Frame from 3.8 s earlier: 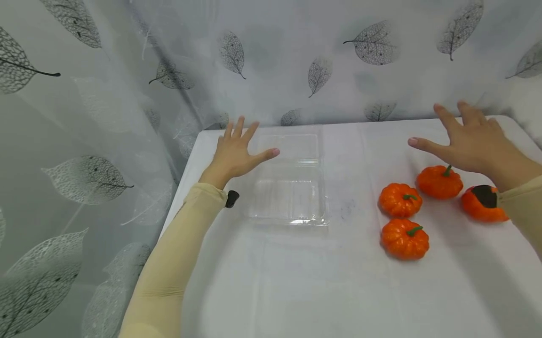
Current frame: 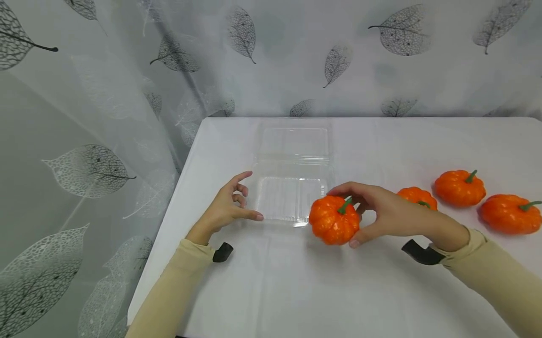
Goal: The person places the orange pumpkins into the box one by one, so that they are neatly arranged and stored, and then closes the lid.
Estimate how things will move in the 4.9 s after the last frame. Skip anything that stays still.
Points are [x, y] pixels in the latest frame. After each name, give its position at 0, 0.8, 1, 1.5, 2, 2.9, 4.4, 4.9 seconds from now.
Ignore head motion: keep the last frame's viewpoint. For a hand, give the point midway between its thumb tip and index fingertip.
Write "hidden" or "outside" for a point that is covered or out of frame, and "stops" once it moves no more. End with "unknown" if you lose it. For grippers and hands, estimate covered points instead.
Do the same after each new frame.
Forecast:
small orange pumpkin: [335, 220] [297, 150] [295, 154] [295, 174] [297, 188] [294, 186] [274, 185] [275, 184]
right hand: [341, 217] [307, 156] [305, 156] [302, 174] [305, 185] [314, 171] [293, 188] [311, 177]

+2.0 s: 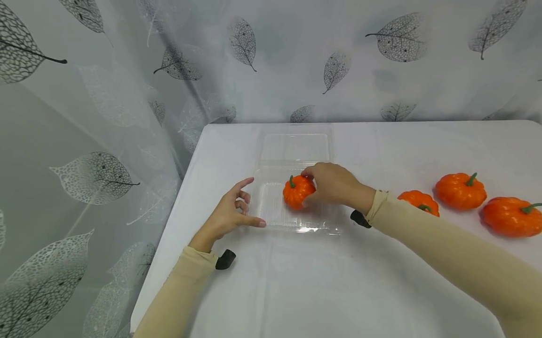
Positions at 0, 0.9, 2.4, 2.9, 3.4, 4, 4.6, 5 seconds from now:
small orange pumpkin: [298, 192] [295, 191] [275, 189] stops
right hand: [306, 190] [314, 175] [294, 192] [312, 181] [349, 175] [401, 176] [419, 193] [422, 203]

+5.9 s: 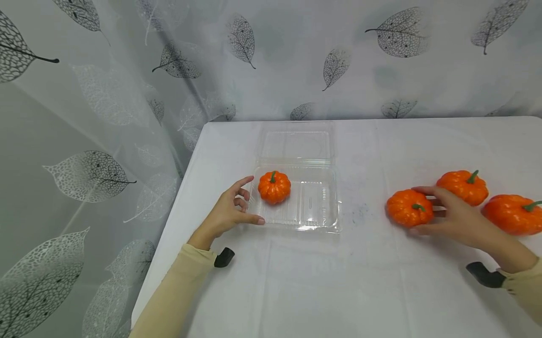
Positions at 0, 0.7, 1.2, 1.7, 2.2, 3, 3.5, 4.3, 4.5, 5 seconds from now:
small orange pumpkin: [409, 208] [378, 203] [351, 192] [332, 170] [319, 173] [308, 183] [309, 185] [312, 187] stops
right hand: [414, 209] [384, 203] [358, 192] [341, 171] [329, 174] [318, 185] [319, 187] stops

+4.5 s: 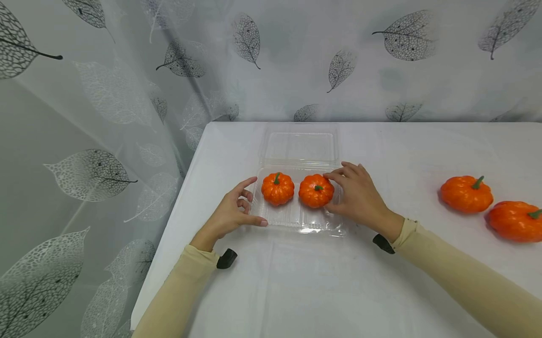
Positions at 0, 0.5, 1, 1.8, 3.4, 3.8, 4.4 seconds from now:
right hand: [329, 191] [327, 192] [327, 191] [365, 180] [485, 184] [483, 193] [475, 198]

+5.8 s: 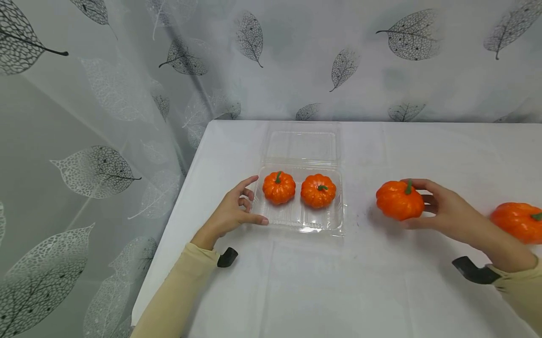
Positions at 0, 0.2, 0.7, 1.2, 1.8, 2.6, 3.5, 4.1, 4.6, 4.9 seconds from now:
small orange pumpkin: [400, 200] [389, 203] [343, 213] [312, 211] [295, 214] [286, 212] [282, 210] stops
right hand: [406, 201] [393, 203] [349, 213] [320, 209] [303, 212] [294, 211] stops

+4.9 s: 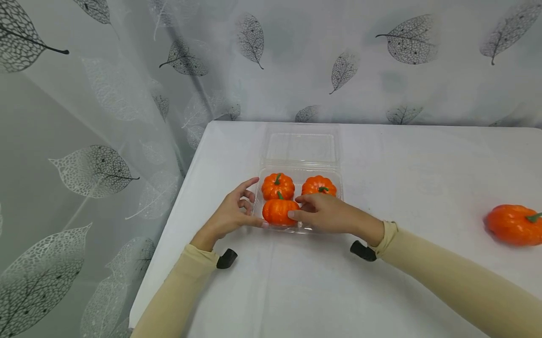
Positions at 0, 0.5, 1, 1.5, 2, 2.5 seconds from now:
right hand: [295, 209] [291, 213] [291, 216] [293, 214] [318, 214] [396, 203]

